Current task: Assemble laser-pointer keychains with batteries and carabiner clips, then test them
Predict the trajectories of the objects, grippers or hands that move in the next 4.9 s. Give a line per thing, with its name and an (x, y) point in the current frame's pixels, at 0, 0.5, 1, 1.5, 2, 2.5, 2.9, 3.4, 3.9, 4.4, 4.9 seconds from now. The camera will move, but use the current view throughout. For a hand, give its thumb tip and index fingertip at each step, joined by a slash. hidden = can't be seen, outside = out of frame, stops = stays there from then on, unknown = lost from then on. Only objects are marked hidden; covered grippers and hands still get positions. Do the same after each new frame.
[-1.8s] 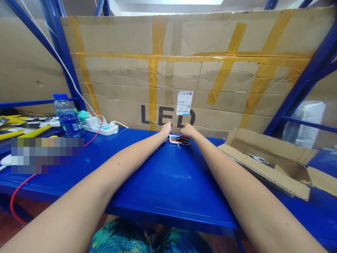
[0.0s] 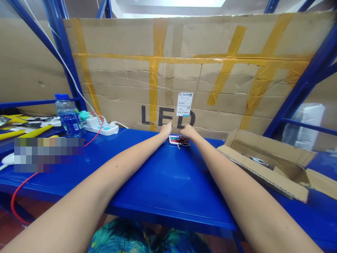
red laser pointer: hidden (148, 152) (174, 155) (195, 157) (200, 158) (197, 157) (193, 149) (191, 149) (191, 148) stops
left hand: (171, 122)/(172, 127) (158, 147)/(156, 145) (178, 148)/(177, 148) (177, 148)/(176, 149) (176, 149)/(182, 151) (174, 149)/(181, 151) (176, 149)/(178, 152) (176, 156)/(178, 155) (178, 152)/(179, 152) (185, 146)/(187, 145) (185, 145)/(187, 145)
right hand: (181, 134)/(181, 135) (179, 136)/(179, 139) (172, 162)/(172, 160) (195, 158)/(198, 161) (200, 156)/(202, 160) (196, 157)/(198, 160) (192, 154)/(193, 153) (191, 155)/(191, 152) (191, 155)/(191, 152) (189, 153)/(186, 150) (190, 151)/(186, 148)

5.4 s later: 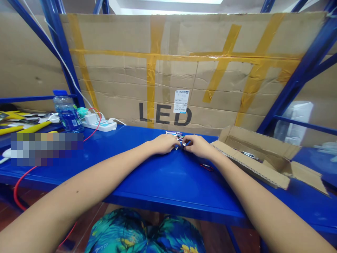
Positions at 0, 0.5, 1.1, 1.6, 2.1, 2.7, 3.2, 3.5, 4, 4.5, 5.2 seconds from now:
red laser pointer: (185, 144) (185, 144) (185, 144) (184, 143) (186, 142) (187, 142) (186, 142) (185, 141) (182, 141) (170, 126) (179, 135)
silver button battery: (175, 149) (175, 149) (176, 150) (182, 141) hidden hidden hidden hidden hidden hidden hidden
left hand: (175, 146)/(180, 149) (172, 147)/(178, 149) (175, 153)/(175, 153) (181, 142)/(179, 142) (180, 143)/(185, 140) (177, 154)/(180, 158) (177, 150)/(178, 152) (183, 140)/(185, 141) (182, 144)/(182, 143) (169, 121)/(174, 121) (181, 137)/(182, 139)
right hand: (186, 148)/(183, 146) (186, 148)/(183, 146) (186, 148)/(183, 146) (186, 148)/(183, 146) (184, 148)/(184, 146) (187, 148)/(186, 145) (186, 149)/(185, 146) (184, 148)/(183, 146) (181, 149)/(181, 148) (171, 148)/(164, 148) (183, 134)/(184, 135)

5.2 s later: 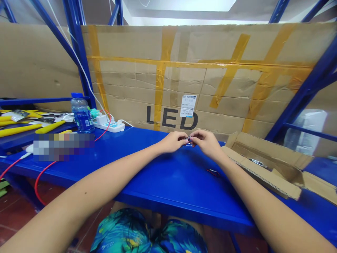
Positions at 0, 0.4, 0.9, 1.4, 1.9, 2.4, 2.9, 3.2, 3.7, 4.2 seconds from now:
right hand: (190, 138)/(191, 139) (188, 139)/(190, 140) (186, 140)/(192, 142) (188, 139)/(194, 142) (188, 141)/(196, 145) (188, 141)/(195, 145) (189, 138)/(195, 140) (188, 139)/(195, 143) stops

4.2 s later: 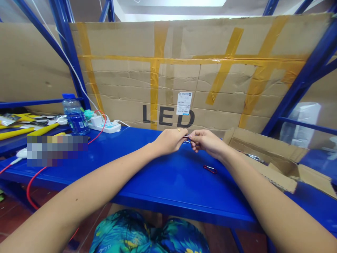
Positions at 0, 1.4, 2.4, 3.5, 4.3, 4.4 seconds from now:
red laser pointer: (186, 137) (184, 136) (182, 137) (180, 132) (182, 135) (182, 134)
red carabiner clip: (210, 169) hidden (191, 137) stops
right hand: (186, 137)/(193, 141) (185, 163)/(188, 164) (187, 142)/(186, 136) (187, 136)/(187, 139) (190, 134)/(196, 136) (189, 134)/(196, 136)

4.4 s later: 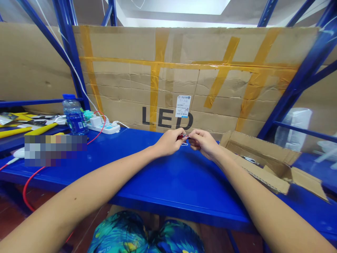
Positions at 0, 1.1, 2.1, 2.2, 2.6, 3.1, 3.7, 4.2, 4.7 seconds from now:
left hand: (186, 138)/(185, 140) (182, 138)/(184, 138) (185, 139)/(185, 137) (186, 137)/(184, 134) (166, 113)/(176, 124) (165, 114)/(177, 125) (167, 116)/(179, 127) stops
right hand: (188, 136)/(195, 139) (189, 135)/(192, 140) (184, 141)/(183, 140) (185, 140)/(183, 142) (183, 140)/(180, 142) (181, 142)/(177, 143) stops

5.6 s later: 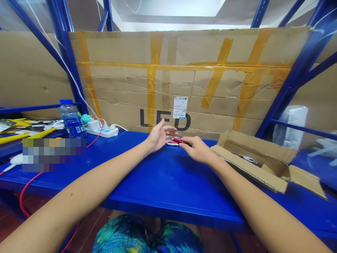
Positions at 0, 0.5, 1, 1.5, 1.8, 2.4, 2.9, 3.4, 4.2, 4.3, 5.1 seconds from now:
red laser pointer: (179, 141) (178, 141) (178, 141) (178, 141) (178, 141) (178, 141) (178, 141) (179, 141) (176, 141) (176, 138) (176, 128)
red carabiner clip: (187, 144) (187, 145) (187, 145) (188, 144) (187, 144) (188, 144) (188, 144) (188, 144) (185, 142) (184, 140) (181, 129)
left hand: (164, 117)/(175, 130) (164, 117)/(176, 129) (164, 117)/(177, 129) (164, 117)/(176, 129) (164, 117)/(176, 130) (164, 117)/(176, 130) (165, 117)/(177, 130) (173, 122)/(178, 132) (175, 141)/(177, 141) (173, 139)/(176, 139) (174, 129)/(174, 127)
right hand: (179, 144)/(174, 144) (178, 145)/(172, 143) (179, 143)/(172, 143) (179, 144)/(172, 142) (179, 145)/(171, 142) (179, 145)/(171, 141) (179, 144)/(172, 141) (180, 145)/(175, 143) (183, 142)/(180, 143) (183, 139)/(178, 139) (180, 130)/(177, 131)

